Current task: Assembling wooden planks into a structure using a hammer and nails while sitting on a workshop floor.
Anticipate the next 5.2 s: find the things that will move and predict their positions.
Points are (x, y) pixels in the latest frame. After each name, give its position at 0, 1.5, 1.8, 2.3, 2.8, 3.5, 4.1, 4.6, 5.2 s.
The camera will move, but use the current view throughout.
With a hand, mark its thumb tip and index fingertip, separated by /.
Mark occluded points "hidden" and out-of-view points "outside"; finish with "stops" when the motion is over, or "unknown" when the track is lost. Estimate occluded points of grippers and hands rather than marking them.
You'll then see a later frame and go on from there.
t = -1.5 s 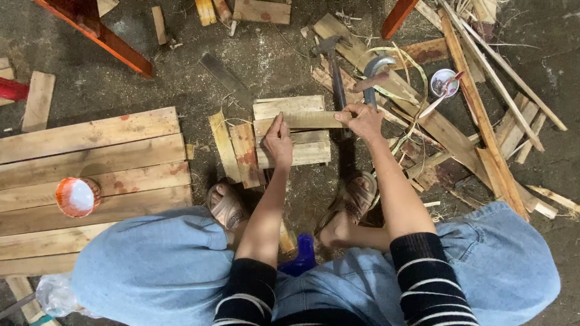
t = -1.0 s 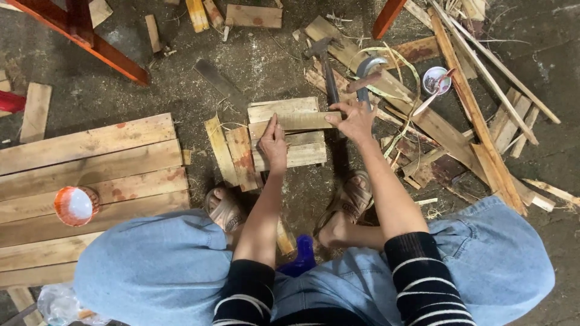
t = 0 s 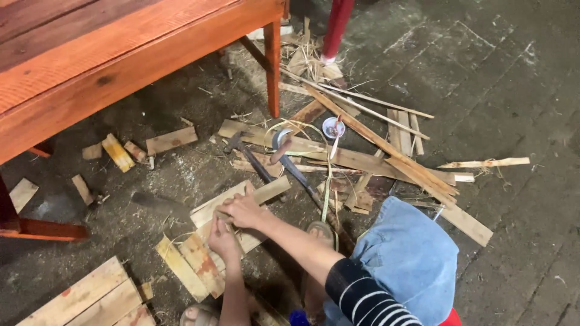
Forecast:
small white nail cup: (333, 128) (333, 128) (333, 128) (334, 123) (340, 144) (338, 140) stops
red and white stick: (336, 139) (336, 139) (336, 139) (339, 131) (351, 148) (356, 155) (350, 154) stops
left hand: (223, 220)/(215, 212) (227, 212)/(221, 206) (224, 215)/(218, 209) (226, 208)/(217, 203) (222, 211)/(215, 206) stops
right hand: (226, 219)/(218, 210) (279, 155)/(275, 150) (339, 137)/(337, 136) (346, 137)/(355, 135) (355, 151)/(356, 152) (361, 151)/(365, 148) (340, 146)/(342, 147) (348, 148)/(349, 146) (349, 148)/(349, 147)

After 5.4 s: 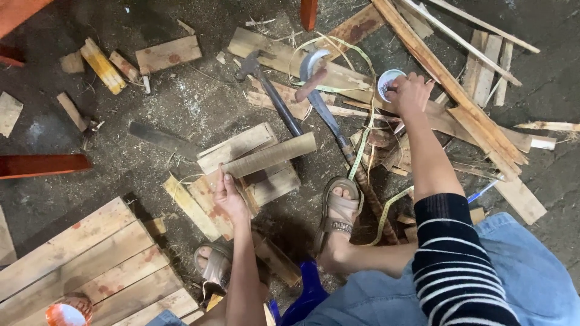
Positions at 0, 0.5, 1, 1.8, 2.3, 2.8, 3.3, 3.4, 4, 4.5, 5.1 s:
long thin wooden slat: (268, 157) (268, 156) (270, 156) (270, 155) (267, 152) (260, 149) (259, 147) (259, 146) (254, 149) (262, 144) (260, 144)
short wooden board: (247, 197) (247, 196) (250, 196) (250, 195) (245, 193) hidden hidden hidden (236, 189) (245, 187) (243, 189)
left hand: (227, 175)/(218, 166) (227, 175)/(218, 166) (229, 175)/(219, 167) (229, 175)/(220, 166) (227, 170)/(216, 164) (226, 169)/(214, 158) (226, 165)/(213, 156) (229, 167)/(218, 157) (223, 164)/(212, 154) (231, 159)/(227, 157) (229, 160)/(225, 159)
right hand: (389, 94)/(396, 88) (392, 89)/(396, 87) (389, 87)/(390, 87) (396, 80)/(393, 75) (410, 58)/(408, 66) (232, 133)/(236, 133) (217, 153)/(217, 155) (216, 153)/(216, 154) (221, 158)/(218, 161) (228, 156)/(227, 157) (228, 157)/(223, 157)

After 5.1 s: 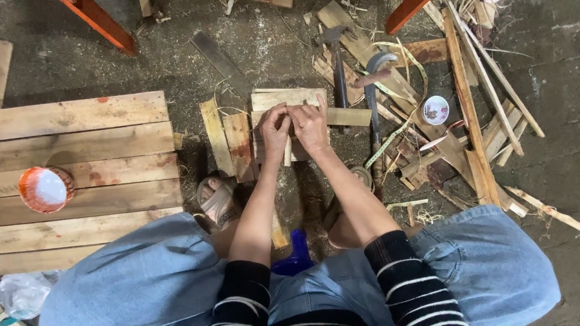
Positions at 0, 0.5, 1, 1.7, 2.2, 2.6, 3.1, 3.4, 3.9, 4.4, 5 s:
claw hammer: (339, 72) (339, 72) (339, 72) (339, 72) (346, 70) (361, 67) (384, 58) (350, 111) (317, 137) stops
right hand: (292, 113)/(289, 110) (288, 113)/(286, 104) (352, 130)/(351, 130) (327, 127)/(325, 131) (339, 116)/(349, 113) (368, 99)/(369, 101) (353, 118)/(364, 107) (328, 122)/(332, 138) (310, 149)/(320, 152) (317, 146)/(320, 150) (314, 143)/(319, 147)

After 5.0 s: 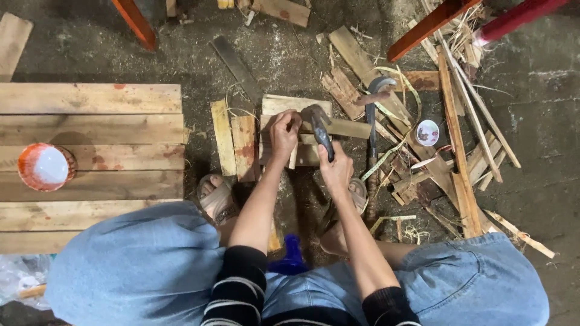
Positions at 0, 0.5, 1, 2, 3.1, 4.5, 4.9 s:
long thin wooden slat: (333, 127) (335, 125) (335, 124) (344, 125) (314, 115) (352, 118) (352, 121)
short wooden board: (294, 151) (294, 149) (293, 150) (298, 152) hidden (312, 147) (311, 148)
claw hammer: (324, 142) (338, 138) (329, 147) (321, 143) (292, 139) (334, 132) (342, 137)
small wooden slat box: (296, 131) (296, 131) (296, 131) (296, 131) (315, 118) (324, 98) (324, 98)
left hand: (299, 120)/(300, 120) (299, 119)/(299, 117) (296, 120)/(301, 115) (303, 122)/(305, 118) (277, 131)/(278, 123) (313, 121)/(318, 115) (311, 121)/(317, 116)
right hand: (320, 146)/(323, 151) (329, 137)/(330, 142) (332, 142)/(320, 153) (303, 147)/(311, 143) (278, 150)/(283, 140) (321, 143)/(323, 131) (328, 147)/(330, 140)

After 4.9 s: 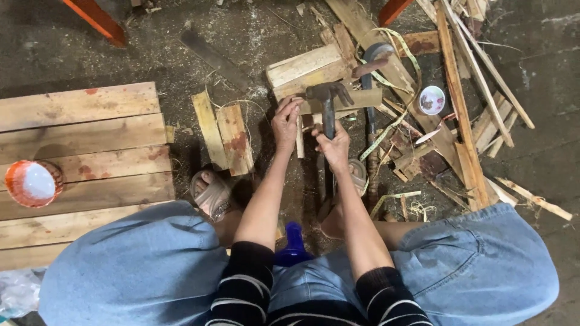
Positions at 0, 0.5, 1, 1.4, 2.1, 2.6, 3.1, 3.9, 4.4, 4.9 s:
claw hammer: (328, 123) (323, 130) (321, 129) (322, 128) (318, 130) (326, 129) (331, 126) (328, 127) (325, 130) (323, 130)
right hand: (317, 134)/(318, 126) (317, 132)/(320, 138) (314, 132)/(319, 138) (315, 131)/(319, 137) (310, 132)/(315, 137) (319, 130)/(324, 137) (318, 125)/(322, 132) (324, 126)/(321, 135) stops

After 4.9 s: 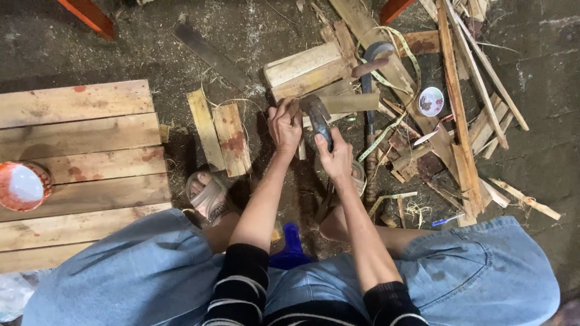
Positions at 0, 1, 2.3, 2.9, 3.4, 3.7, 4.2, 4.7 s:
long thin wooden slat: (338, 104) (342, 108) (343, 105) (342, 99) (341, 109) (341, 95) (338, 82) (333, 86)
short wooden board: (302, 142) (302, 143) (303, 142) (310, 131) (308, 127) (312, 133) stops
claw hammer: (323, 132) (325, 137) (325, 121) (326, 116) (323, 126) (333, 117) (327, 111) (339, 112)
right hand: (316, 136)/(321, 142) (318, 140)/(319, 146) (324, 120)/(321, 131) (316, 118)/(321, 126) (311, 131)/(324, 131) (320, 117)/(326, 121) (317, 112)/(323, 112) (325, 112)/(332, 116)

